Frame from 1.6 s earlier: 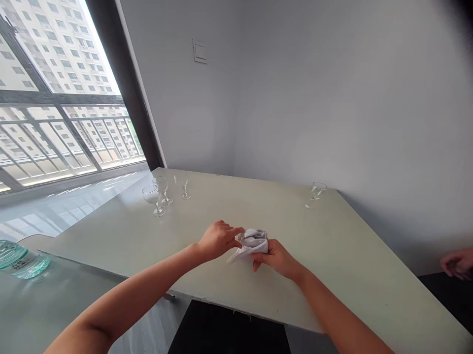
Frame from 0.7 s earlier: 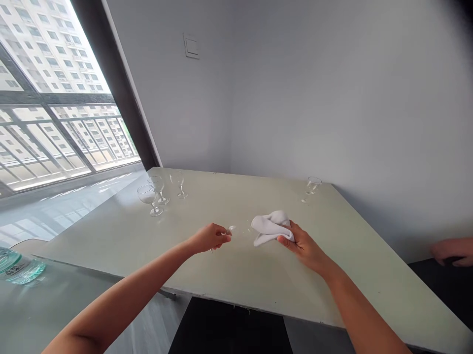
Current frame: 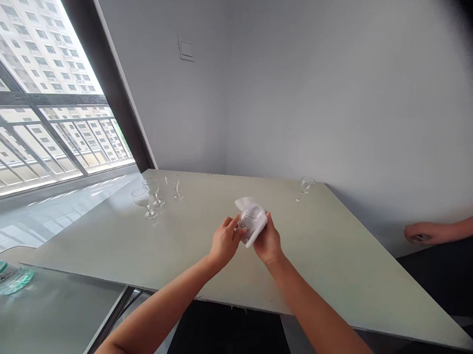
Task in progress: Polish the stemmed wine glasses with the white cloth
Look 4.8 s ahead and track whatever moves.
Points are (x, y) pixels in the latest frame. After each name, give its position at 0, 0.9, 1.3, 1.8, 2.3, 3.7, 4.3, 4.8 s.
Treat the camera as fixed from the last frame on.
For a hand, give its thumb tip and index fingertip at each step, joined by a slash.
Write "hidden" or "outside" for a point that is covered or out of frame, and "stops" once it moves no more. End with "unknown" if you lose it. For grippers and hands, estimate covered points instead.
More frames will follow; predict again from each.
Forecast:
white cloth: (252, 219) (247, 236) (246, 240) (247, 251) (247, 251) (233, 245) (258, 242) (247, 243)
stemmed wine glass: (245, 222) (232, 216) (232, 198) (259, 195) (331, 193) (320, 191) stops
stemmed wine glass: (143, 203) (143, 203) (143, 203) (143, 203) (143, 203) (143, 202) (200, 207) (237, 223)
left hand: (242, 229)/(243, 217) (236, 208)/(226, 200) (239, 204)/(222, 187) (261, 206)/(249, 182) (223, 222)/(220, 210) (157, 206)/(139, 206) (204, 215)/(201, 209) (239, 231)/(236, 216)
right hand: (267, 213)/(252, 215) (257, 222)/(245, 225) (243, 232)/(239, 238) (253, 213)/(251, 218) (317, 205)/(316, 209) (235, 270)/(234, 252) (271, 222)/(268, 223) (244, 242)/(238, 235)

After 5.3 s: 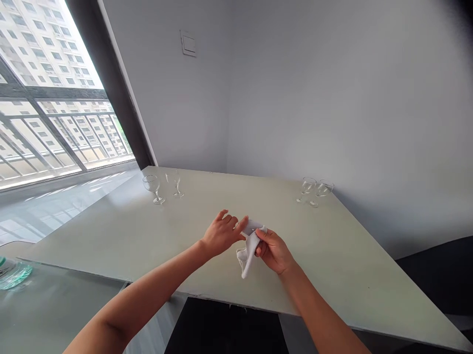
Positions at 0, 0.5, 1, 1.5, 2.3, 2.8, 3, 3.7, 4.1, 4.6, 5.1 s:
white cloth: (250, 247) (253, 247) (258, 256) (264, 251) (259, 228) (250, 245) (246, 253) (244, 251) (240, 258) stops
stemmed wine glass: (248, 228) (251, 235) (252, 239) (248, 243) (255, 224) (248, 219) (240, 219) (234, 209) (240, 196) (287, 194) (292, 186)
left hand: (246, 238)/(247, 221) (244, 240)/(245, 227) (240, 244)/(240, 240) (238, 244)/(235, 252) (249, 233)/(250, 221) (251, 220)/(246, 208) (243, 214)/(239, 210) (231, 197)/(232, 200) (247, 198)/(233, 182) (244, 216)/(238, 201) (239, 220)/(238, 209)
right hand: (256, 231)/(254, 238) (260, 233)/(256, 245) (259, 241)/(256, 246) (273, 248)/(273, 255) (268, 223)/(258, 223) unknown

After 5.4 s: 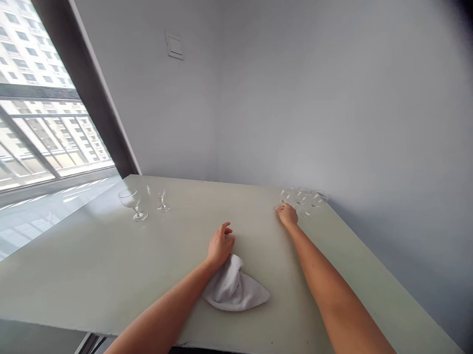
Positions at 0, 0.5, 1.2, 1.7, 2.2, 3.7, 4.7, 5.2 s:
white cloth: (236, 287) (236, 287) (225, 271) (266, 263) (243, 269) (251, 255) (246, 265) (261, 256)
stemmed wine glass: (158, 198) (158, 198) (169, 199) (234, 237) (241, 264) (247, 281) (251, 244) (226, 237)
right hand: (278, 208)/(281, 207) (282, 231)/(282, 229) (224, 290)/(218, 296) (274, 253)/(268, 244) (251, 266)/(246, 272) (241, 286)/(235, 264) (250, 257)/(243, 258) (260, 273)/(252, 253)

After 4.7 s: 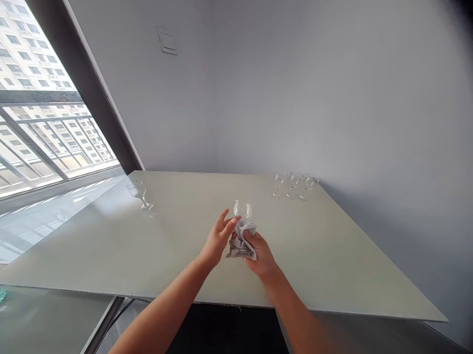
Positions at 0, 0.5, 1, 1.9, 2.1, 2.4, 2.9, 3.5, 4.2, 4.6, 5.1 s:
white cloth: (242, 241) (255, 232) (236, 242) (220, 243) (220, 243) (220, 243) (220, 243) (214, 242) (275, 206) (233, 225) (246, 235)
stemmed wine glass: (242, 215) (222, 212) (225, 205) (284, 190) (284, 189) (284, 189) (283, 192) stops
stemmed wine glass: (140, 193) (140, 193) (140, 193) (140, 193) (140, 193) (140, 193) (140, 193) (143, 194) (224, 219) (228, 221) (235, 224)
left hand: (235, 222)/(235, 211) (224, 205)/(224, 209) (223, 200)/(217, 197) (219, 212)/(216, 201) (216, 215)/(214, 206) (214, 214)/(213, 207) (152, 201)/(131, 201) (153, 197)/(147, 194) (229, 226)/(227, 219) unknown
right hand: (244, 229)/(238, 231) (252, 239)/(246, 226) (245, 230)/(233, 232) (278, 203)/(278, 208) (280, 202)/(280, 206) (278, 200)/(279, 203) (282, 217)/(284, 216) (217, 252)/(203, 247) (276, 189)/(272, 192) (248, 224)/(241, 225) (243, 233)/(238, 233)

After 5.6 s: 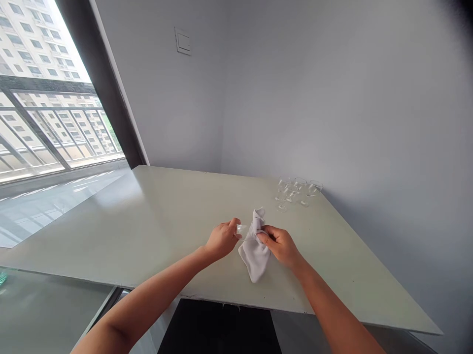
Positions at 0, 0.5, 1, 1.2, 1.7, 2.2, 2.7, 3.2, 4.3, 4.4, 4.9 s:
white cloth: (255, 249) (252, 246) (252, 246) (255, 260) (252, 252) (250, 246) (268, 219) (250, 221) (256, 224) (233, 234) (245, 224)
stemmed wine glass: (247, 230) (248, 238) (248, 237) (244, 250) (245, 243) (244, 238) (239, 230) (243, 225) (223, 216) (225, 217) (226, 208)
left hand: (237, 235)/(240, 225) (237, 237)/(243, 230) (246, 243)/(246, 232) (244, 246)/(240, 262) (241, 245)/(235, 252) (241, 243)/(238, 235) (232, 235)/(230, 236) (238, 236)/(239, 223) (225, 206)/(224, 210) (227, 207)/(233, 218) (233, 207)/(219, 199)
right hand: (259, 235)/(260, 243) (255, 260)/(244, 248) (255, 250)/(250, 247) (259, 268)/(256, 267) (254, 256)/(248, 252) (250, 255)/(246, 252) (263, 244)/(257, 228) (263, 208)/(257, 215) (250, 237)/(247, 236) (243, 249)/(236, 242) (253, 221)/(240, 226)

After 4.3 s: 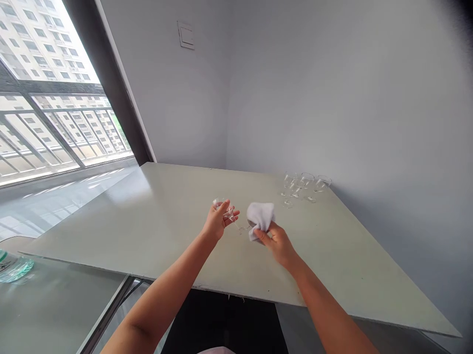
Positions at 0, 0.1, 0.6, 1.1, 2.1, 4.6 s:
white cloth: (260, 218) (237, 228) (249, 218) (247, 246) (249, 247) (138, 191)
stemmed wine glass: (227, 210) (229, 211) (230, 202) (239, 199) (310, 192) (310, 196)
left hand: (229, 200)/(228, 205) (231, 202)/(237, 212) (237, 201)/(223, 194) (253, 204)/(236, 187) (246, 222)/(248, 222) (151, 195)/(147, 190)
right hand: (254, 231)/(251, 230) (248, 243)/(240, 236) (258, 215)/(244, 220) (258, 218)/(261, 213) (304, 200)/(302, 205) unknown

